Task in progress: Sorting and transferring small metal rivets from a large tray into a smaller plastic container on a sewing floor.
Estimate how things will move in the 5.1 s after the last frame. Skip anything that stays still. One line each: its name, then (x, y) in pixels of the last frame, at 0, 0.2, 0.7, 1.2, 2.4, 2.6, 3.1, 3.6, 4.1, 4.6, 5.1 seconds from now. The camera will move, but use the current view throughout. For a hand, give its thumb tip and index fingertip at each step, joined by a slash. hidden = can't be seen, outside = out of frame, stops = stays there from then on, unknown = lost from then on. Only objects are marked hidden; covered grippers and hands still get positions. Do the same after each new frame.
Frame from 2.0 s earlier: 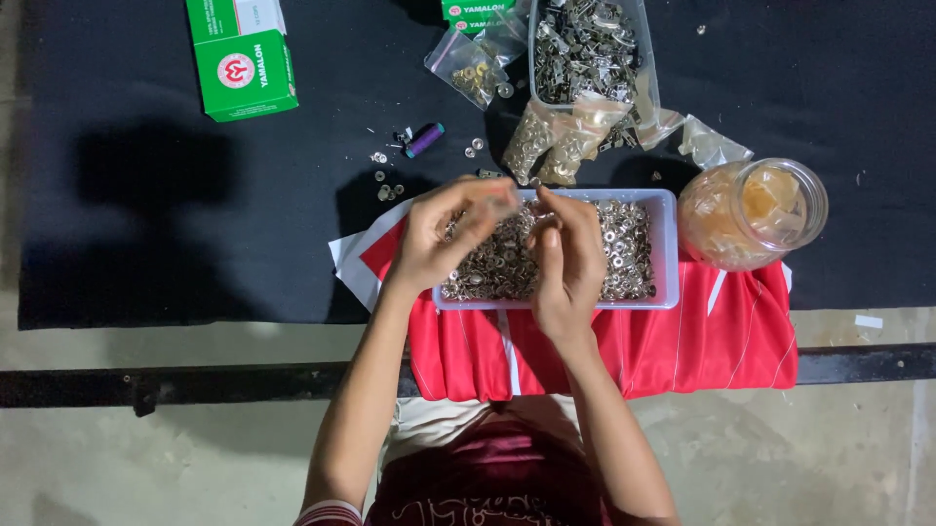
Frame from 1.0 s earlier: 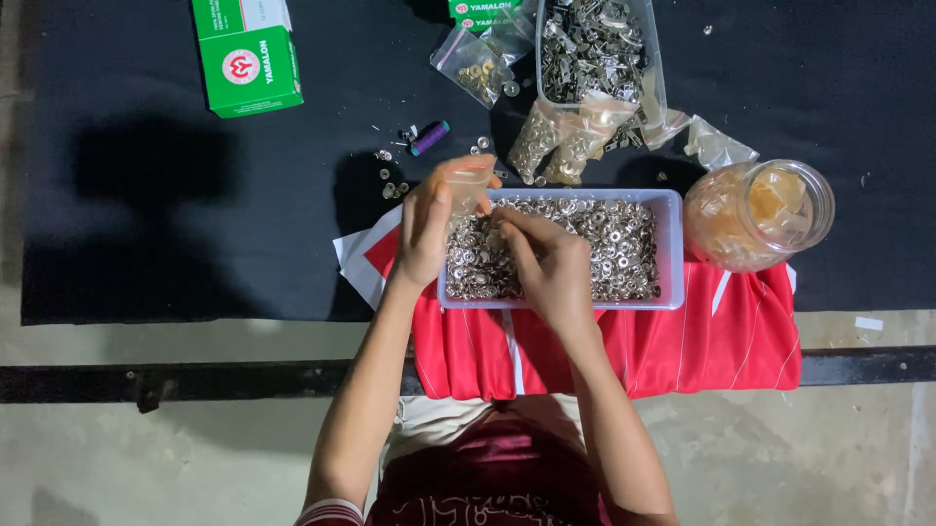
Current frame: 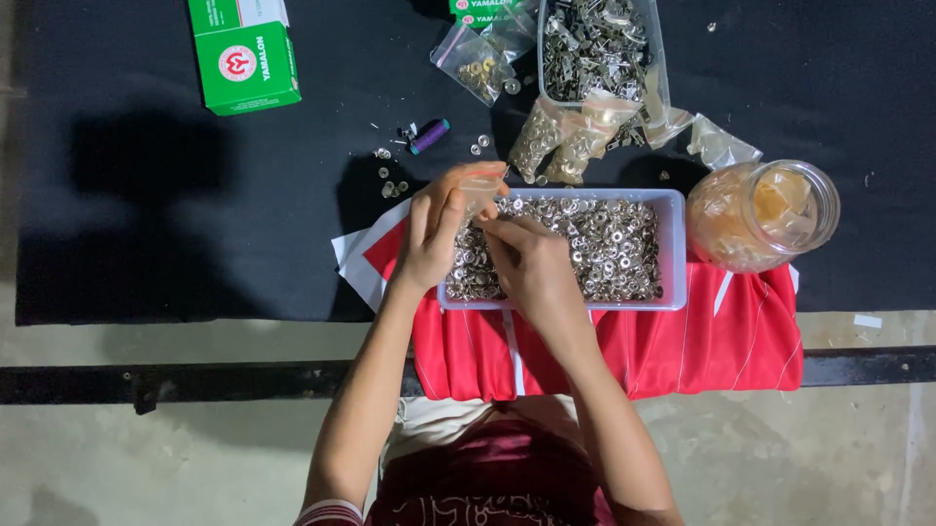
small clear zip bag of rivets: (475, 199) (473, 197) (481, 206) (482, 213) (467, 207) (470, 213) (481, 214) (498, 222) (496, 223) (492, 226) (424, 185)
left hand: (458, 193)/(500, 168) (454, 191)/(499, 169) (516, 224)/(513, 172) (523, 241)/(521, 188) (491, 205)/(504, 196) (494, 206)/(508, 195) (513, 217)/(516, 205) (523, 228)/(530, 208) (533, 250)/(528, 198) (533, 247)/(530, 201) (361, 170)/(429, 153)
right hand: (485, 234)/(471, 228) (480, 241)/(471, 227) (519, 223)/(514, 211) (522, 223)/(515, 200) (491, 238)/(502, 225) (493, 231)/(496, 221) (520, 220)/(516, 211) (554, 217)/(553, 205) (539, 223)/(533, 207) (535, 231)/(543, 218) (463, 275)/(468, 226)

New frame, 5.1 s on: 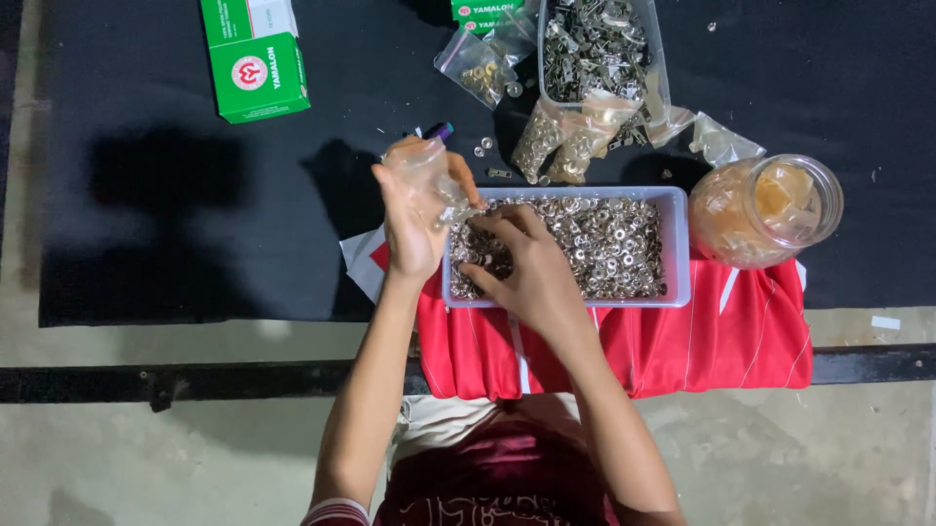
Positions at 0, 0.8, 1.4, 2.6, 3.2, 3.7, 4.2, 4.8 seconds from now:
small clear zip bag of rivets: (427, 183) (428, 177) (439, 182) (484, 192) (500, 216) (491, 195) (477, 193) (509, 223)
left hand: (366, 169)/(432, 152) (405, 182)/(424, 135) (408, 190)/(439, 133) (491, 208)/(503, 152) (524, 241)/(518, 179) (509, 221)/(509, 169) (491, 206)/(497, 158) (530, 249)/(529, 186)
right hand: (467, 271)/(471, 223) (464, 285)/(467, 239) (518, 266)/(511, 243) (506, 282)/(499, 271) (569, 221)/(567, 208) (546, 233)/(539, 222) (480, 296)/(478, 284) (542, 222)/(558, 215)

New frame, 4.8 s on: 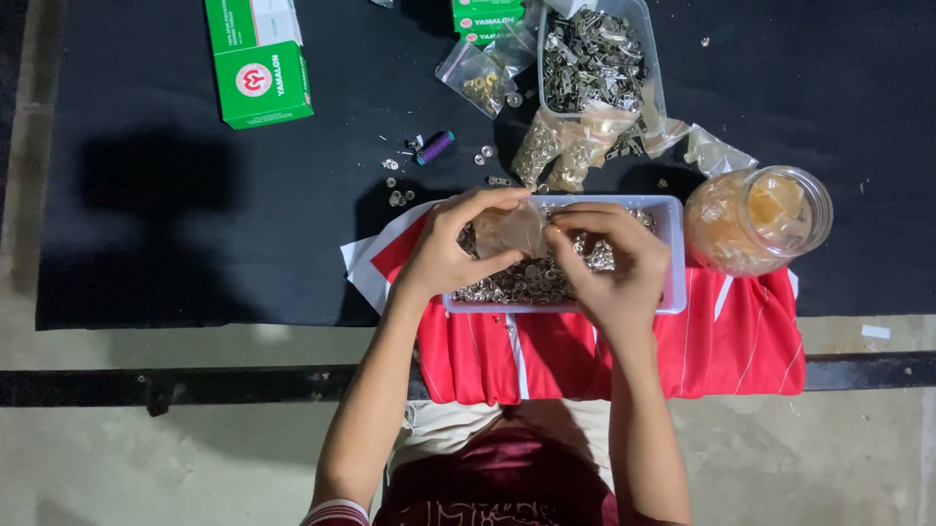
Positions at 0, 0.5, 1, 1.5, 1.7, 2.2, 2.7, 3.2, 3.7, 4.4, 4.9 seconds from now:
small clear zip bag of rivets: (509, 231) (499, 215) (485, 211) (493, 216) (495, 217) (493, 215) (484, 236) (488, 241) (487, 240) (490, 241) (494, 249)
left hand: (529, 256)/(529, 195) (516, 238)/(514, 178) (491, 226)/(510, 171) (514, 229)/(513, 183) (516, 232)/(514, 186) (509, 223)/(519, 187) (522, 244)/(531, 225) (523, 248)/(533, 228) (520, 244)/(532, 226) (532, 250)/(536, 227) (518, 264)/(529, 240)
right hand: (541, 230)/(556, 223) (563, 232)/(558, 228) (532, 273)/(529, 260) (535, 234)/(525, 225) (531, 239)/(529, 225) (535, 254)/(529, 241) (520, 259)/(535, 250) (537, 255)/(541, 241) (548, 247)/(544, 236) (540, 246)/(545, 239) (512, 261)/(508, 257)

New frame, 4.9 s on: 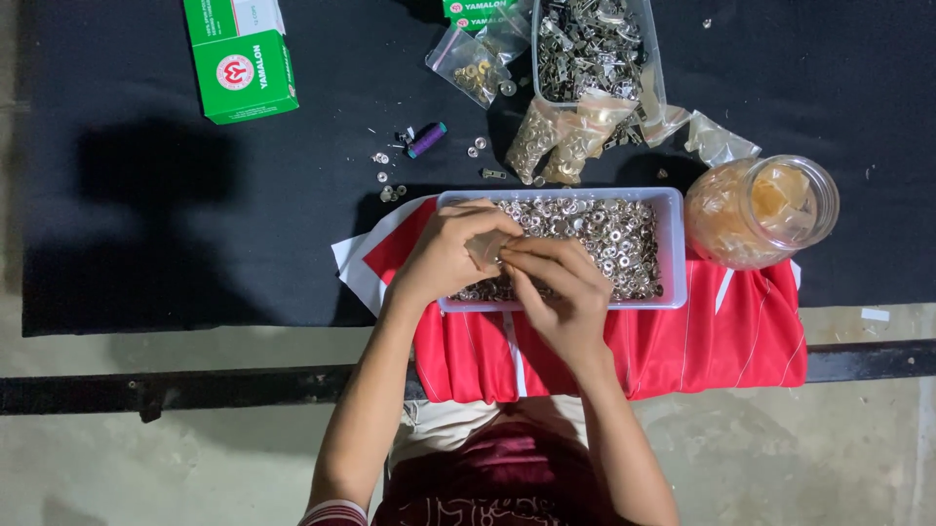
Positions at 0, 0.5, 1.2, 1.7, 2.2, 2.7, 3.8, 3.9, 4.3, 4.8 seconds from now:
small clear zip bag of rivets: (488, 248) (455, 226) (471, 209) (503, 240) (500, 239) (449, 211) (494, 228) (496, 225) (501, 235) (485, 207)
left hand: (514, 263)/(525, 239) (460, 196)/(490, 211) (501, 223)/(497, 188) (520, 274)/(533, 216) (522, 272)/(537, 217) (435, 199)/(465, 152) (527, 248)/(529, 193) (537, 252)/(530, 182) (534, 257)/(539, 208) (508, 217)/(513, 178)
right hand: (508, 262)/(503, 258) (497, 275)/(502, 243) (515, 255)/(510, 248) (535, 252)/(549, 245) (525, 250)/(534, 242) (512, 243)/(514, 221) (535, 235)/(544, 219) (556, 226)/(556, 212) (539, 246)/(534, 231) (533, 252)/(530, 243)

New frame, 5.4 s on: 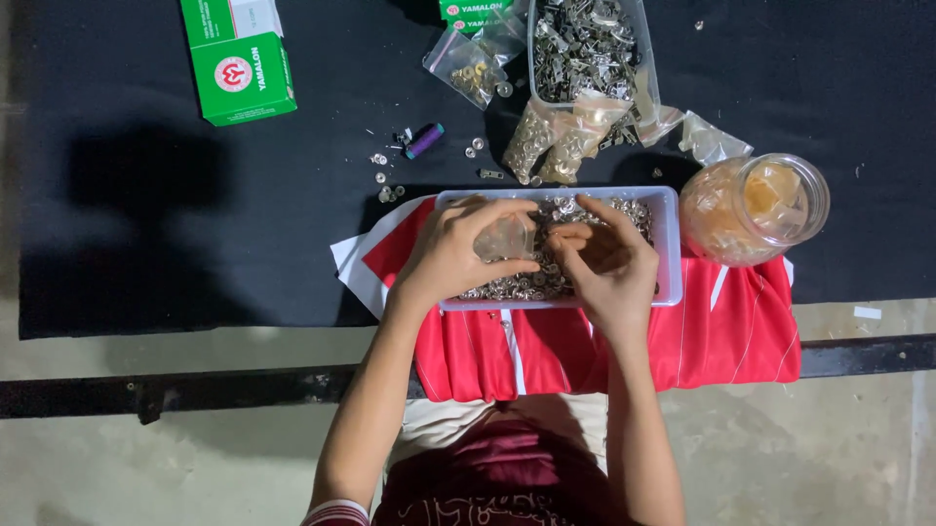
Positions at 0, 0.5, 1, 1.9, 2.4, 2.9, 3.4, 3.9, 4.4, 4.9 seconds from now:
small clear zip bag of rivets: (505, 238) (509, 237) (506, 222) (545, 233) (544, 237) (534, 215) (541, 226) (541, 235) stops
left hand: (538, 271)/(538, 208) (535, 266)/(539, 210) (530, 243)/(525, 196) (547, 239)/(564, 215) (558, 237)/(566, 229) (566, 218)/(579, 199) (578, 256)/(580, 198) (554, 235)/(564, 222) (550, 226)/(560, 220) (553, 234)/(559, 231)
right hand: (550, 241)/(580, 196) (560, 245)/(546, 253) (511, 478)/(523, 482) (581, 242)/(579, 207) (582, 228)/(575, 208) (578, 219)/(571, 205) (581, 215)/(575, 207) (591, 215)/(580, 208) (593, 228)/(592, 213) (578, 227)/(569, 217)

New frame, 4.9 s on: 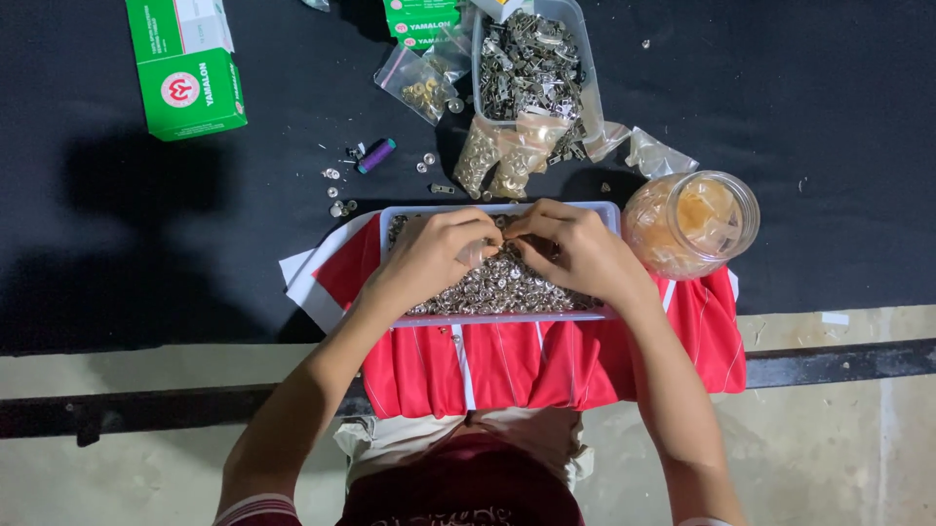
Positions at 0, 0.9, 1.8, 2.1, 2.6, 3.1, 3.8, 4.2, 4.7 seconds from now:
small clear zip bag of rivets: (475, 251) (466, 244) (474, 257) (475, 247) (444, 205) (452, 211) (480, 235) (449, 205) (464, 209)
left hand: (494, 248)/(500, 246) (497, 240)/(506, 238) (495, 278)/(514, 200) (500, 272)/(510, 186) (450, 196)/(479, 185) (452, 214)/(483, 189) (506, 260)/(513, 204) (455, 208)/(471, 179) (462, 206)/(481, 184)
right hand: (512, 242)/(505, 233) (521, 223)/(524, 219) (502, 270)/(491, 264) (490, 261)/(494, 249) (495, 272)/(503, 255) (491, 274)/(489, 274) (513, 243)/(506, 239) (502, 309)/(507, 241) (490, 272)/(488, 240)

